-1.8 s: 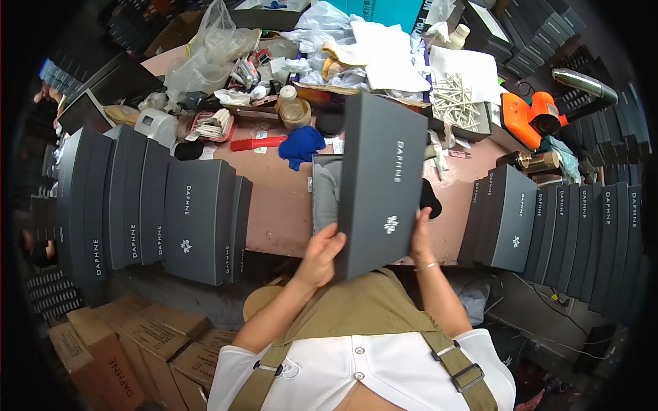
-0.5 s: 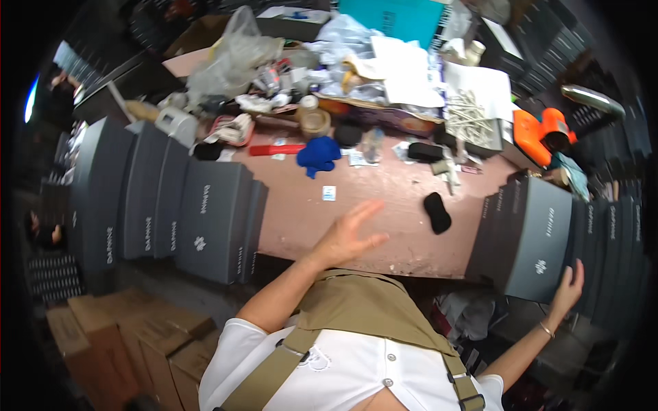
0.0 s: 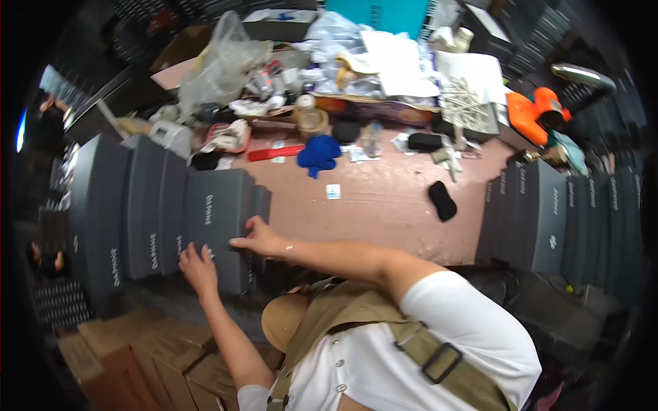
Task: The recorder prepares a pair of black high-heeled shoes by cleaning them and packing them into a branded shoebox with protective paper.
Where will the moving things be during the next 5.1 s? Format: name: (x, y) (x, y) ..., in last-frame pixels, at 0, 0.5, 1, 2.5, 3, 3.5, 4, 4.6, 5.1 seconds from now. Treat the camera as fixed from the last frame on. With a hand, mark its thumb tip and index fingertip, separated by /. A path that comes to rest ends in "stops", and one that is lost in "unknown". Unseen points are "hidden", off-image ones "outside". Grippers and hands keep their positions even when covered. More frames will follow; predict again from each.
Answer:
dark gray Daphne shoebox lid: (216, 228) (355, 214) (351, 206) (298, 213) stops
gray shoebox base: (250, 211) (301, 208) (400, 203) (400, 203) (400, 203) (400, 203) (400, 203) (380, 210) (374, 211)
striped translucent wrapping paper: hidden hidden (399, 207) (342, 198) (372, 213) (379, 196) (412, 208) (422, 214) (379, 227)
black high-heeled shoe: hidden hidden hidden (399, 213) (470, 220) (475, 229) stops
white fabric shoe bag: hidden hidden hidden (399, 213) (470, 220) (475, 229) stops
left hand: (204, 248)/(190, 244) (332, 234)/(327, 230) (300, 216)/(294, 211) (341, 206)/(338, 190) (375, 206)/(383, 183) (363, 227)/(362, 215) (350, 208)/(334, 191) (339, 210)/(339, 195) (350, 211)/(347, 201)
right hand: (232, 242)/(248, 228) (380, 218)/(384, 216) (354, 246)/(356, 234) (380, 241)/(370, 217) (463, 234)/(472, 215) (401, 207)/(397, 198) (448, 212)/(439, 210) (411, 228)/(429, 206) (398, 214)/(399, 201)

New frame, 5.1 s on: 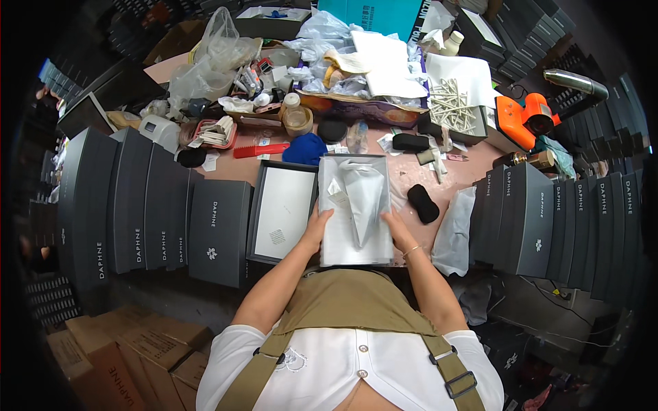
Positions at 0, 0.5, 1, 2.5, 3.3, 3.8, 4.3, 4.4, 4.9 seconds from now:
striped translucent wrapping paper: (357, 226) (373, 192) stops
black high-heeled shoe: (362, 200) (359, 197) (344, 187) (331, 205) (324, 203) (331, 243) stops
white fabric shoe bag: (362, 200) (357, 192) (342, 180) (275, 215) stops
crumpled white paper wad: hidden hidden hidden (320, 186) (320, 186) (320, 224) (318, 218) (315, 220) (348, 174)
white molded toe insert: hidden hidden hidden (319, 179) (319, 179) hidden hidden hidden (322, 216)
left hand: (332, 211)/(330, 201) (338, 232)/(338, 223) (325, 209)/(342, 210) (300, 200)/(326, 197) (303, 196)/(327, 193) (305, 227)/(327, 223) (306, 223)/(324, 219) (302, 224)/(317, 219) (306, 222)/(331, 220)
right hand: (380, 214)/(382, 201) (362, 205)/(363, 179) (361, 203)/(370, 186) (361, 257)/(354, 223) (375, 151)/(386, 136) (325, 225)/(333, 222) (317, 227)/(328, 219) (312, 230)/(322, 222) (322, 228)/(328, 224)

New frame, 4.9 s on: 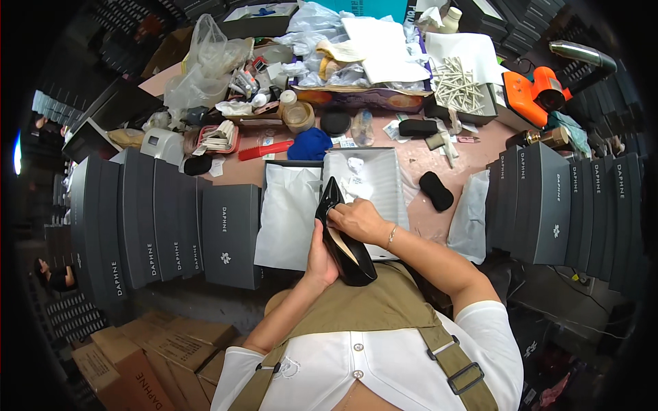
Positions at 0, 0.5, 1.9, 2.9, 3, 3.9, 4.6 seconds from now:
black high-heeled shoe: (341, 234) (335, 229) (346, 251) (342, 247) (343, 244) (326, 236) (334, 234)
white molded toe insert: (333, 211) (362, 187) (362, 187) (362, 187) (362, 187) (362, 187) (323, 216)
left hand: (316, 219)/(342, 214) (309, 218)/(333, 214) (326, 195)/(342, 200) (317, 196)/(334, 196) (316, 192)/(331, 193) (296, 220)/(330, 219) (318, 221)/(334, 220)
right hand: (333, 224)/(339, 219) (331, 245)/(326, 222) (340, 243)/(343, 234) (348, 265)/(344, 259) (356, 264)/(346, 258) (360, 228)/(350, 220) (333, 219)/(340, 208)

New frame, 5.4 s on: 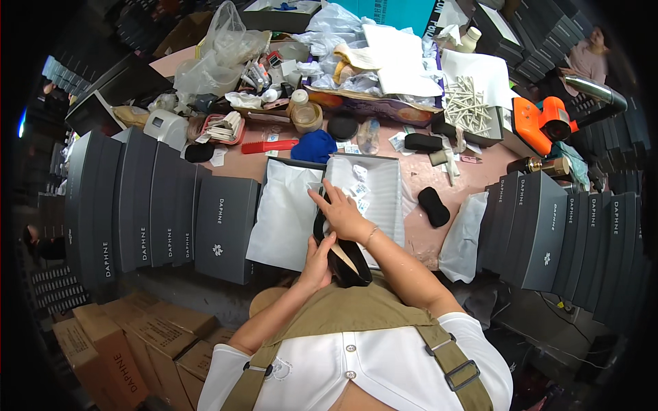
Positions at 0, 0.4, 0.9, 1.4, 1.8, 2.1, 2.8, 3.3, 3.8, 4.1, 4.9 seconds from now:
black high-heeled shoe: (340, 241) (327, 229) (328, 228) (337, 230) (342, 237) (345, 236) (351, 228) (300, 282) (330, 246) (334, 236) (287, 214)
black polishing sponge: (433, 207) (433, 207) (433, 207) (433, 207) (433, 207) (433, 207) (433, 207) (433, 207) (430, 199) (353, 247) (426, 208)
crumpled white paper wad: (360, 173) (361, 170) (341, 235) (331, 220) (336, 223) (341, 219) (349, 208) hidden hidden hidden hidden
left hand: (330, 232)/(327, 228) (314, 222)/(319, 221) (322, 222)/(319, 215) (331, 227)/(327, 216) (334, 228)/(333, 223) (339, 228)/(337, 222) (342, 231)/(339, 210) (357, 240)/(375, 247) (321, 233)/(339, 233) (323, 226)/(333, 220) (292, 211)/(309, 213)
right hand: (328, 219)/(317, 188) (361, 180)/(359, 166) (339, 241)/(338, 223) (341, 228)/(342, 219) (343, 235)/(344, 226) (346, 226)/(353, 221) (357, 204)/(361, 172) (331, 269)/(316, 249) (429, 209)/(436, 193) (358, 249)/(347, 237) (419, 211)/(423, 198)

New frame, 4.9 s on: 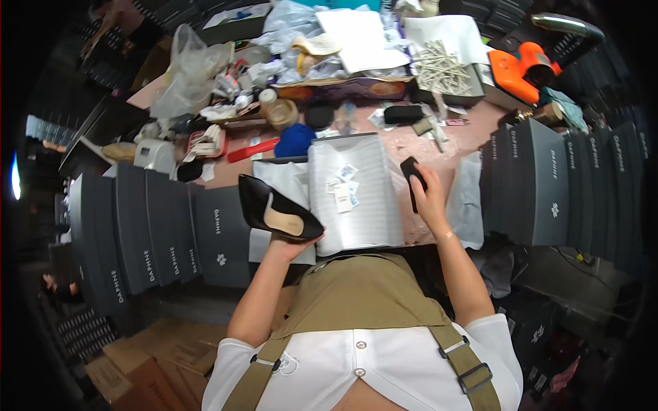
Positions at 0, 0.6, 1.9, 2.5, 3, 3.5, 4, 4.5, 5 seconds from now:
black high-heeled shoe: (278, 214) (280, 200) stops
black high-heeled shoe: (466, 201) (458, 193) (418, 171) (344, 187) (331, 198) (332, 218) (312, 221) (324, 225) (318, 225)
white fabric shoe bag: (466, 201) (458, 193) (321, 156) (346, 177) stops
crumpled white paper wad: hidden hidden (334, 183) (334, 183) (334, 183) (323, 204) (337, 189) (352, 178) (352, 178)
white molded toe insert: hidden hidden (318, 184) (318, 184) (318, 184) (318, 184) (318, 184) (312, 200) (335, 157)
white shoe support stick: hidden hidden (423, 173) (351, 203) hidden hidden hidden hidden hidden
left hand: (283, 210)/(301, 209) (339, 223)/(330, 207) (303, 194)/(295, 186) (331, 186)/(336, 175) (299, 186)/(340, 183) (302, 204)/(331, 197) (289, 203)/(311, 202) (294, 203)/(327, 201) (287, 208)/(320, 206)
right hand: (406, 183)/(408, 169) (448, 207)/(455, 192) (444, 191)/(439, 177) (362, 222)/(359, 218) (374, 139)/(379, 122) (338, 211)/(344, 205) (339, 206)/(344, 197) (325, 214)/(325, 201) (333, 213)/(331, 194)

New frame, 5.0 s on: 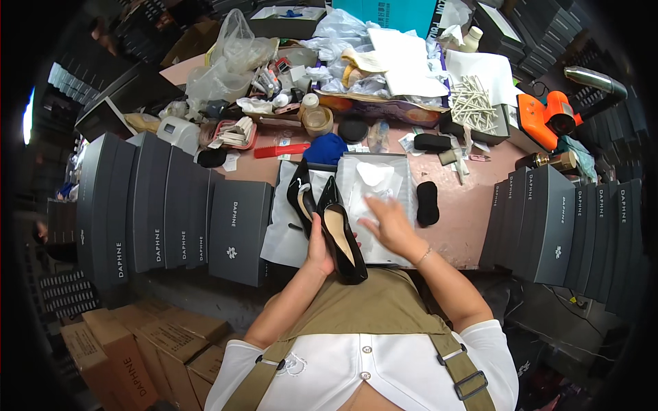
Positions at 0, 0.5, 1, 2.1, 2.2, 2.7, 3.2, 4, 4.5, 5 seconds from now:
black high-heeled shoe: (340, 232) (346, 248) (345, 250) (350, 252) (348, 247) (337, 222) (321, 223) (345, 219) stops
white molded toe insert: (373, 175) (373, 175) (373, 175) (373, 175) (373, 175) (373, 175) (368, 165) (347, 214) (348, 212) (337, 207)
left hand: (313, 211)/(343, 214) (316, 198)/(337, 205) (317, 198)/(334, 207) (324, 196)/(340, 203) (322, 192)/(341, 198) (329, 232)/(354, 231) (333, 246)/(351, 249) (348, 237)/(367, 243) (349, 241)/(366, 243) (344, 242)/(361, 245)
right hand: (359, 224)/(360, 205) (322, 231)/(328, 231) (344, 253)/(338, 250) (352, 263)/(342, 247) (370, 264)/(357, 243) (365, 243)/(361, 213) (377, 186)/(367, 165) (373, 228)/(362, 209) (356, 235)/(355, 233) (338, 221)/(337, 199)

